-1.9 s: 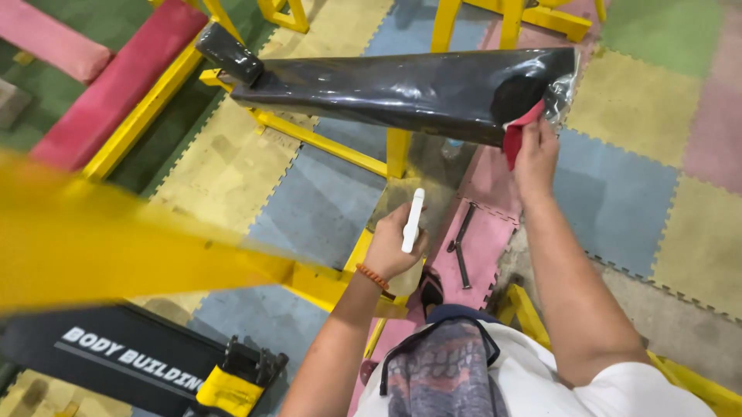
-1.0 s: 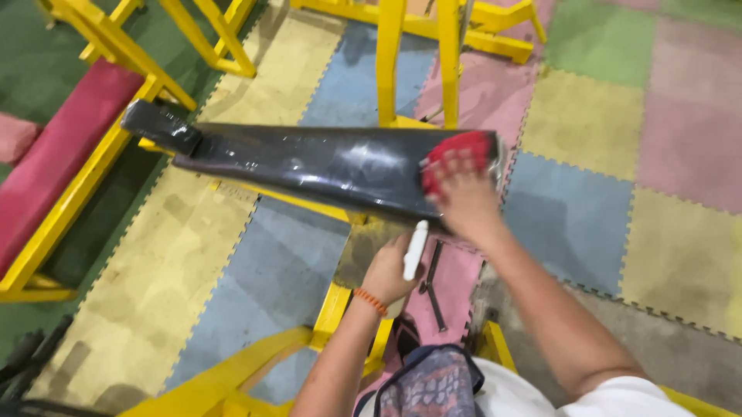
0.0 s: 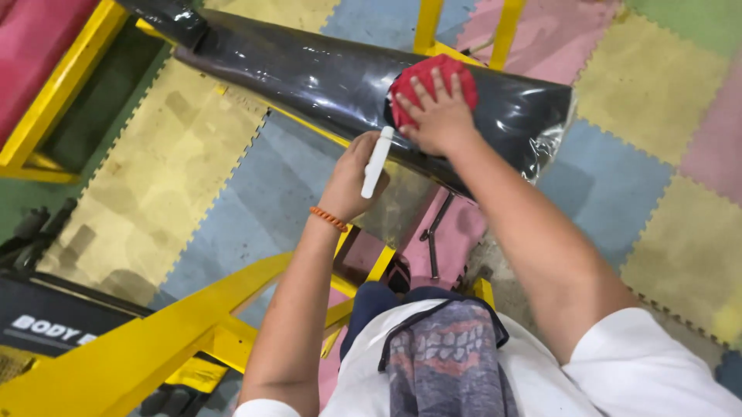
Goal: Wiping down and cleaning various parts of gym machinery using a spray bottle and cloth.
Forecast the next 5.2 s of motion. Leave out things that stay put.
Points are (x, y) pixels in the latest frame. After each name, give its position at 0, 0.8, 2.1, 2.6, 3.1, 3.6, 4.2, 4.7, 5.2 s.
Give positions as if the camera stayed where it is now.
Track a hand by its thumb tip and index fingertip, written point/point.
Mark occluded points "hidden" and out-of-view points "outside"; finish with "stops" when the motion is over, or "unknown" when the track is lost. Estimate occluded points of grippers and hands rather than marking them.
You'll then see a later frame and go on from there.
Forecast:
white spray bottle: (374, 171) (398, 175) (419, 166) (428, 161) (420, 161) (424, 161) (426, 166) (440, 149) (478, 106)
red and black cloth: (431, 93) (491, 118) (470, 113) (473, 112) (443, 108) (442, 108) (438, 106) (471, 108) (447, 81)
left hand: (381, 178)/(383, 137) (406, 185)/(408, 143) (422, 177)/(423, 137) (428, 172)/(426, 140) (441, 173)/(425, 148) (449, 164)/(426, 151) (443, 164)/(422, 150) (459, 153)/(438, 130) (498, 100)/(487, 61)
right hand: (403, 126)/(403, 94) (457, 161)/(453, 124) (446, 166)/(434, 114) (447, 166)/(437, 117) (436, 164)/(422, 130) (441, 163)/(423, 135) (438, 158)/(418, 130) (469, 162)/(446, 130) (439, 126)/(423, 112)

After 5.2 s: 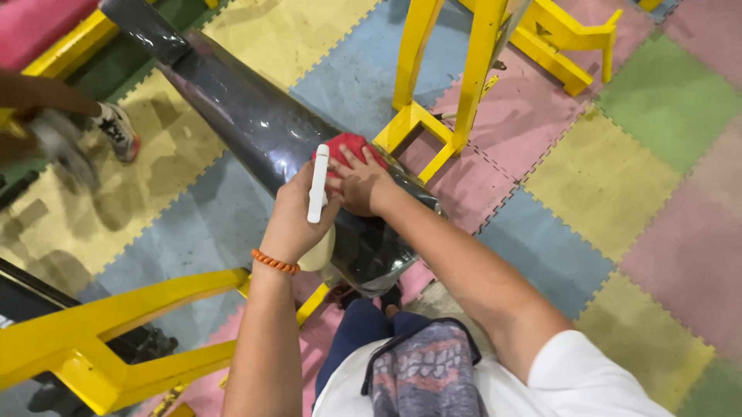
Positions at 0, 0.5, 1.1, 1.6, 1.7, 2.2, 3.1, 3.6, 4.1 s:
white spray bottle: (317, 202) (305, 192) (316, 165) (326, 172) (327, 172) (348, 147) (429, 60) (459, 0) (463, 8)
red and black cloth: (350, 158) (376, 174) (368, 174) (360, 174) (356, 173) (368, 175) (458, 40) outside outside
left hand: (335, 200)/(333, 166) (319, 201)/(326, 165) (325, 170)/(317, 128) (336, 171)/(318, 134) (337, 170)/(319, 134) (355, 143)/(345, 105) (449, 61)/(439, 30) (473, 12)/outside (481, 16)/outside
right hand: (333, 196)/(328, 178) (373, 201)/(372, 170) (383, 199)/(364, 194) (373, 201)/(353, 195) (369, 200)/(349, 193) (383, 198)/(365, 195) (470, 37)/(456, 41) (474, 24)/outside (504, 26)/outside

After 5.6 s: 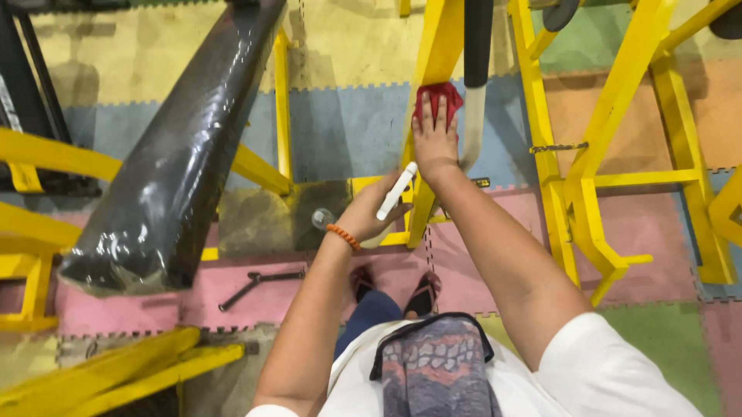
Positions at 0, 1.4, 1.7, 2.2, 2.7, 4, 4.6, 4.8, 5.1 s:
white spray bottle: (393, 198) (429, 144) (458, 124) (462, 64) (475, 70) (463, 87) (420, 145) (414, 153) (421, 145)
red and black cloth: (437, 104) (460, 139) (467, 151) (474, 82) (477, 140) (460, 181) (473, 160) (474, 81) (435, 107)
metal lever with black grip: (475, 88) (475, 88) (475, 96) (483, 40) (499, 59) (497, 80) (522, 77) stops
left hand: (409, 209)/(406, 176) (453, 142)/(434, 106) (493, 101)/(446, 76) (484, 54)/(439, 22) (514, 63)/(461, 35) (503, 79)/(462, 42) (444, 120)/(420, 109) (430, 138)/(407, 128) (430, 147)/(409, 123)
right hand: (426, 139)/(414, 117) (450, 149)/(463, 134) (457, 167)/(461, 146) (448, 94)/(459, 76) (466, 147)/(475, 125) (447, 179)/(458, 164) (480, 154)/(475, 155) (478, 107)/(466, 105) (442, 142)/(422, 131)

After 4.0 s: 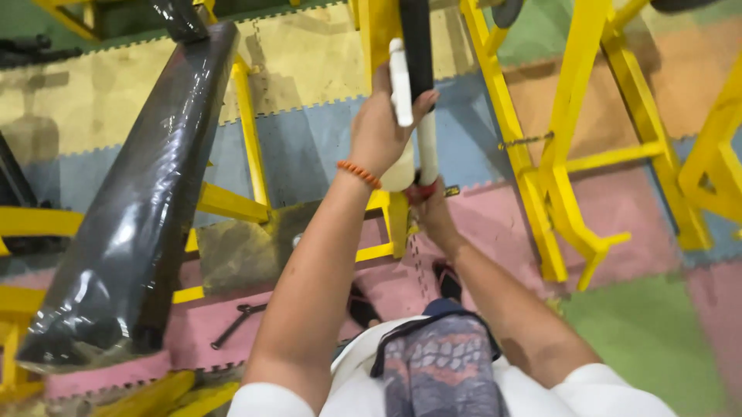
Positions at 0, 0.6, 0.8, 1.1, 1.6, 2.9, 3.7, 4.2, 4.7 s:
white spray bottle: (400, 107) (370, 166) (368, 172) (377, 161) (367, 149) outside outside outside outside
red and black cloth: (422, 190) (433, 167) (420, 92) (386, 122) (391, 129) outside outside outside outside
left hand: (435, 96)/(393, 63) (389, 140)/(365, 131) (381, 156)/(358, 148) (387, 162)/(362, 141) (380, 132)/(362, 122) outside outside outside outside
right hand: (409, 190)/(417, 174) (439, 160)/(434, 162) (427, 117)/(415, 116) (398, 155)/(378, 147) (420, 145)/(408, 153) outside (414, 16)/outside unknown

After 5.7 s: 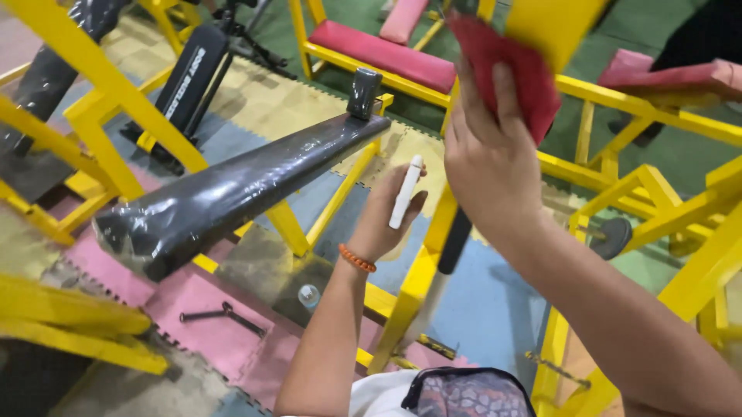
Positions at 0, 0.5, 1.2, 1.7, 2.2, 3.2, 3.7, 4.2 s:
white spray bottle: (403, 199) (392, 193) (375, 206) (374, 208) (346, 227) (377, 240) (439, 331) (502, 375)
red and black cloth: (512, 76) (492, 113) (450, 238) (490, 154) (437, 242) (406, 264) (502, 309) (532, 309)
metal lever with black grip: (444, 273) (444, 273) (444, 273) (444, 273) (444, 273) (444, 273) (444, 273) (543, 380)
left hand: (422, 201)/(423, 173) (406, 196)/(412, 167) (388, 209)/(397, 189) (389, 209)/(398, 191) (363, 227)/(374, 210) (400, 238)/(405, 213) (458, 311)/(445, 286) (515, 357)/(521, 334)
right hand: (459, 131)/(465, 95) (464, 150)/(473, 107) (424, 252)/(433, 241) (450, 182)/(465, 158) (422, 249)/(430, 243) (411, 256)/(401, 241) (544, 309)/(531, 299) (569, 320)/(563, 317)

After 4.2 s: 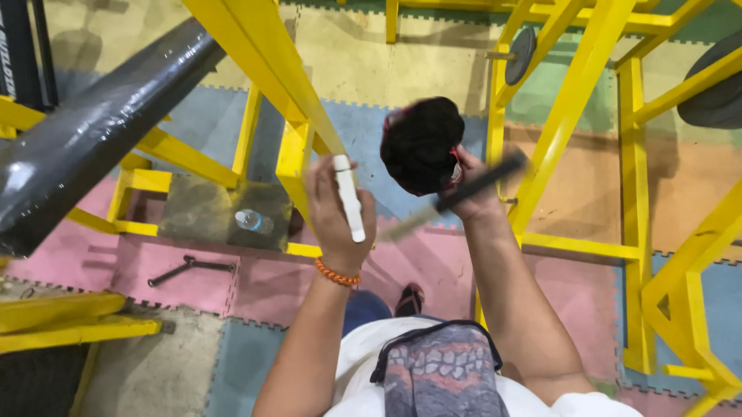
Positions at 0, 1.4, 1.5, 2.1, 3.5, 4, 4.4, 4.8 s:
white spray bottle: (349, 206) (246, 156) (247, 164) (265, 203) (358, 128) (345, 119) stops
red and black cloth: (422, 145) (317, 149) (322, 152) (333, 160) (308, 31) (309, 16) (327, 49) outside
metal lever with black grip: (443, 205) (251, 134) (257, 141) (261, 148) (276, 147) stops
left hand: (360, 186)/(354, 162) (273, 137)/(221, 123) (282, 143)/(224, 133) (290, 174)/(239, 182) (356, 111)/(315, 83) (348, 107)/(330, 88) (346, 112)/(320, 94) (344, 106)/(305, 92)
right hand: (456, 142)/(450, 142) (336, 136)/(323, 132) (342, 137)/(328, 135) (345, 142)/(332, 141) (314, 72)/(292, 32) (303, 56)/(294, 51) (332, 39)/(327, 26) (290, 20)/outside

